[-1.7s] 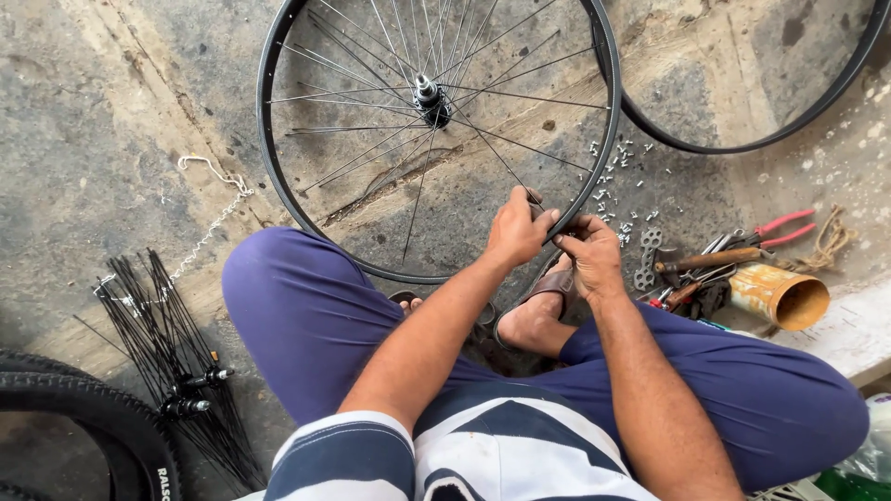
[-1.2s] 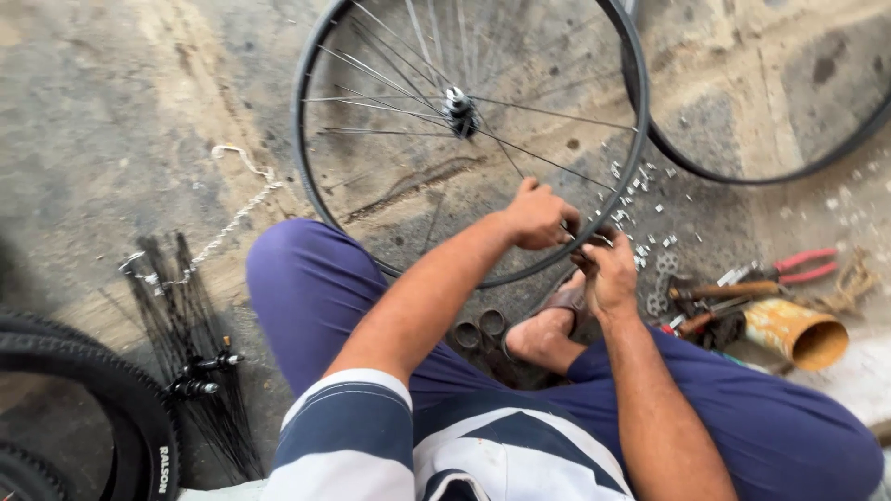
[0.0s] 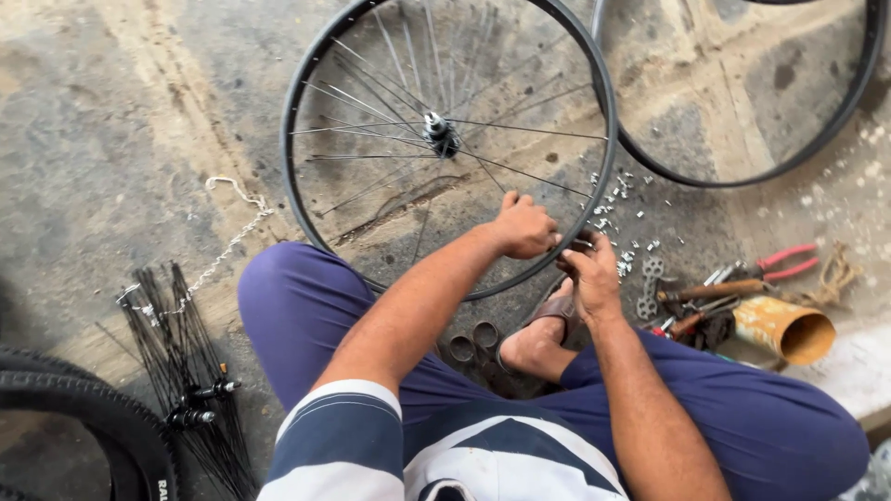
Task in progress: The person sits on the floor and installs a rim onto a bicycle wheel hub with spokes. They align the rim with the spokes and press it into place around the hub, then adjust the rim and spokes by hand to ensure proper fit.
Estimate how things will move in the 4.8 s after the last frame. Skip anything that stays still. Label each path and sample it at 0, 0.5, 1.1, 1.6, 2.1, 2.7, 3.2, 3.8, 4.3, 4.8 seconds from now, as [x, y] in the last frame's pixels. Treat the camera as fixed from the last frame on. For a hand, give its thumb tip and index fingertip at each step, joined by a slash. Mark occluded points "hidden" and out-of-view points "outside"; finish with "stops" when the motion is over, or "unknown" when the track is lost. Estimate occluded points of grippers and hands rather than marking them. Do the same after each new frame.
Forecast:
black bicycle wheel with hub and spokes: [445, 136] [447, 137] [449, 136] [442, 139] [439, 145] [439, 150] [444, 151] [438, 154] stops
left hand: [557, 241]/[552, 237] [560, 245]/[555, 241] [552, 205]/[551, 202] [410, 145]/[425, 149] [387, 150]/[389, 146] [455, 230]/[445, 231] [503, 233]/[507, 233] [548, 246]/[546, 248] stops
right hand: [568, 252]/[576, 232] [571, 253]/[578, 235] [529, 263]/[531, 268] [540, 253]/[537, 262] [530, 263]/[530, 272] [520, 269]/[527, 278] [520, 273]/[532, 283] [600, 268]/[600, 262] [596, 264]/[597, 259] [576, 270]/[581, 268]

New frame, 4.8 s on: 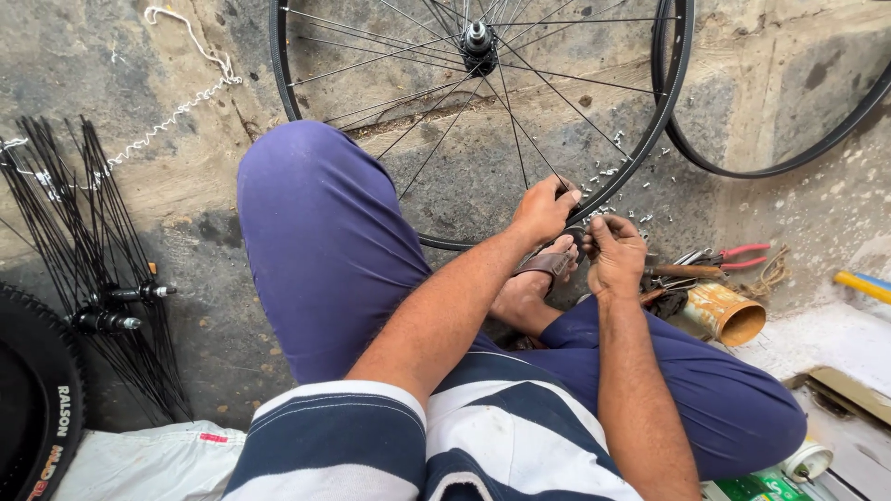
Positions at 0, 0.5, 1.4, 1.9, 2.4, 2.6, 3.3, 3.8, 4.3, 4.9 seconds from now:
left hand: [576, 194]/[572, 194] [576, 193]/[571, 194] [577, 199]/[574, 197] [571, 190]/[549, 193] [574, 194]/[551, 204] [581, 200]/[572, 206] [577, 192]/[555, 201] [573, 191]/[553, 196] [569, 194]/[547, 199] [514, 202]/[505, 196]
right hand: [597, 220]/[601, 218] [584, 216]/[589, 207] [578, 214]/[582, 207] [573, 219]/[581, 207] [591, 215]/[593, 204] [594, 211]/[596, 209] [584, 206]/[584, 198] [581, 208]/[580, 198] [574, 215]/[571, 206] [578, 210]/[578, 202]

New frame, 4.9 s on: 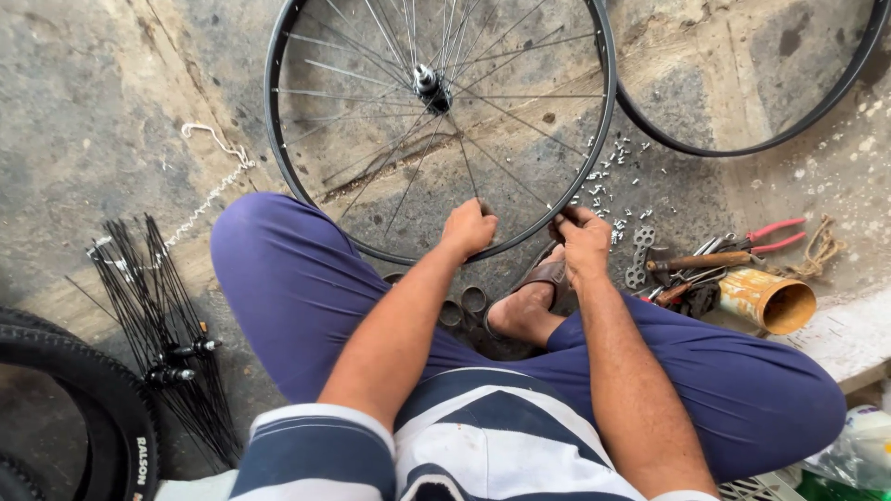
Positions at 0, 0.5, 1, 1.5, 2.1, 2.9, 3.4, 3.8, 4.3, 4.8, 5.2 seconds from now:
left hand: [495, 220]/[488, 217] [538, 203]/[534, 197] [541, 199]/[534, 194] [542, 200]/[533, 197] [547, 208]/[537, 191] [542, 190]/[512, 183] [544, 196]/[546, 187] [550, 187]/[547, 183] [547, 197]/[545, 192] outside outside
right hand: [557, 215]/[556, 208] [572, 226]/[574, 217] [561, 225]/[564, 216] [558, 226]/[562, 218] [558, 219]/[566, 216] [547, 208]/[551, 201] [558, 193]/[563, 184] [562, 191]/[566, 182] [560, 194]/[559, 189] [556, 199]/[556, 193] [555, 214]/[564, 210]

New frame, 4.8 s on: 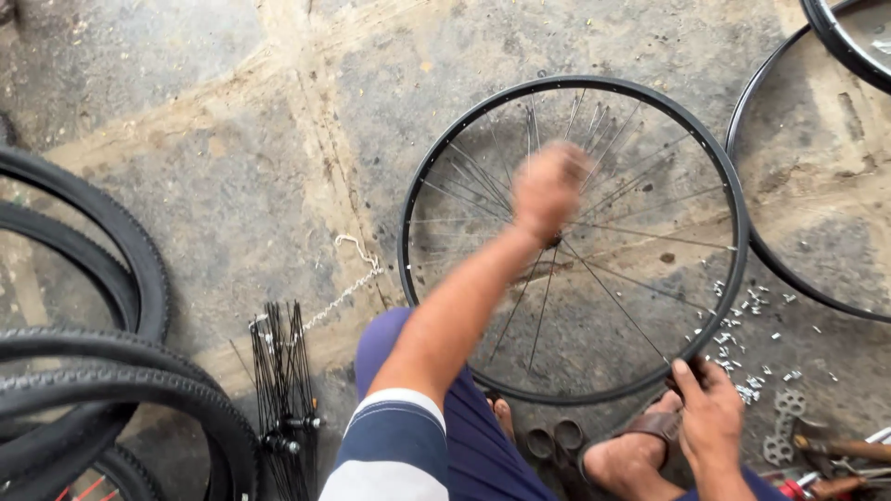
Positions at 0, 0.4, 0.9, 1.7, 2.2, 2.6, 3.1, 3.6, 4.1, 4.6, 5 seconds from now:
left hand: [577, 168]/[583, 163] [475, 108]/[473, 99] [489, 123]/[478, 107] [517, 91]/[529, 79] [524, 90]/[533, 78] [534, 91]/[531, 79] [523, 94]/[528, 82] [565, 80]/[583, 72] [588, 77]/[605, 58] [671, 353]/[671, 351] [655, 377]/[645, 366]
right hand: [682, 365]/[681, 355] [679, 376]/[689, 370] [679, 384]/[690, 376] [673, 388]/[686, 379] [671, 389]/[684, 380] [676, 390]/[691, 382] [679, 387]/[695, 379] [674, 382]/[685, 372] [677, 369]/[691, 360] [723, 350]/[697, 347] [700, 342]/[685, 351]

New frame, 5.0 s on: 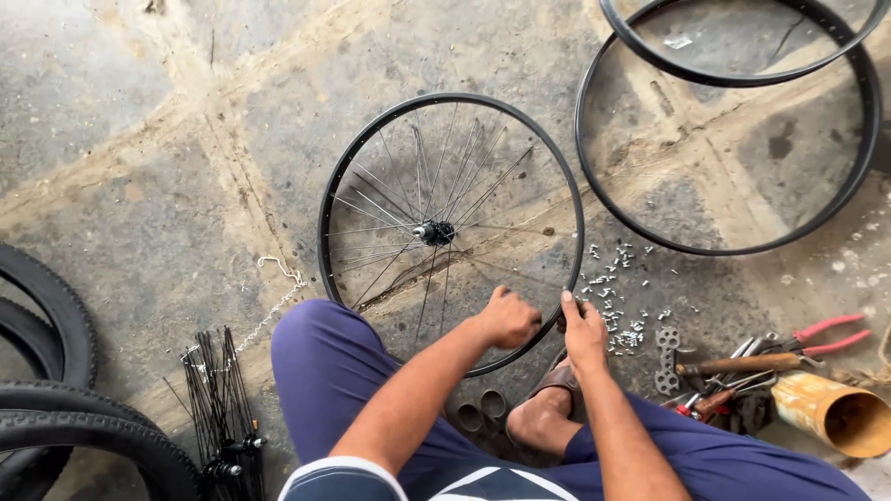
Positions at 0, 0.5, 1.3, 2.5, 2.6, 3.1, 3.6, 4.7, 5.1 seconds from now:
left hand: [538, 331]/[533, 326] [499, 366]/[501, 362] [518, 364]/[514, 368] [517, 362]/[513, 368] [517, 363]/[514, 366] [516, 361]/[512, 366] [529, 318]/[530, 309] [449, 262]/[450, 270] [412, 212]/[415, 214]
right hand: [567, 295]/[561, 307] [578, 222]/[592, 215] [554, 161]/[554, 140] [543, 150]/[555, 134] [533, 150]/[554, 135] [530, 166]/[555, 144] [568, 236]/[586, 224] [512, 334]/[507, 337] [525, 326]/[513, 332]

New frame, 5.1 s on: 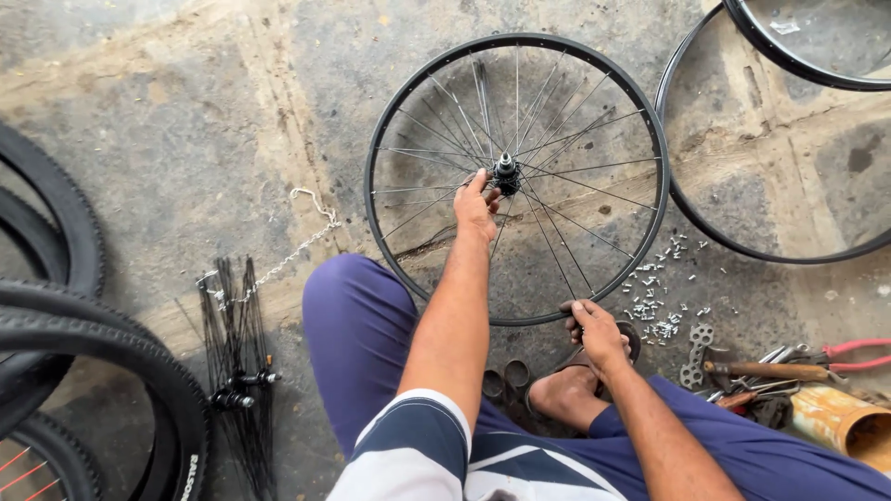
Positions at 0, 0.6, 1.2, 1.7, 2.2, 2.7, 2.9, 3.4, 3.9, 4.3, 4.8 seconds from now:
left hand: [480, 165]/[480, 167] [489, 162]/[481, 166] [477, 155]/[474, 157] [470, 145]/[461, 141] [460, 137]/[456, 142] [451, 176]/[462, 180] [447, 193]/[456, 192] [460, 216]/[476, 233] [466, 230]/[460, 224] [466, 229]/[449, 230] [512, 243]/[504, 241]
right hand: [575, 303]/[560, 306] [595, 296]/[581, 301] [595, 297]/[583, 301] [583, 289]/[570, 294] [581, 288]/[568, 294] [594, 285]/[581, 291] [598, 278]/[585, 283] [591, 278]/[583, 282] stops

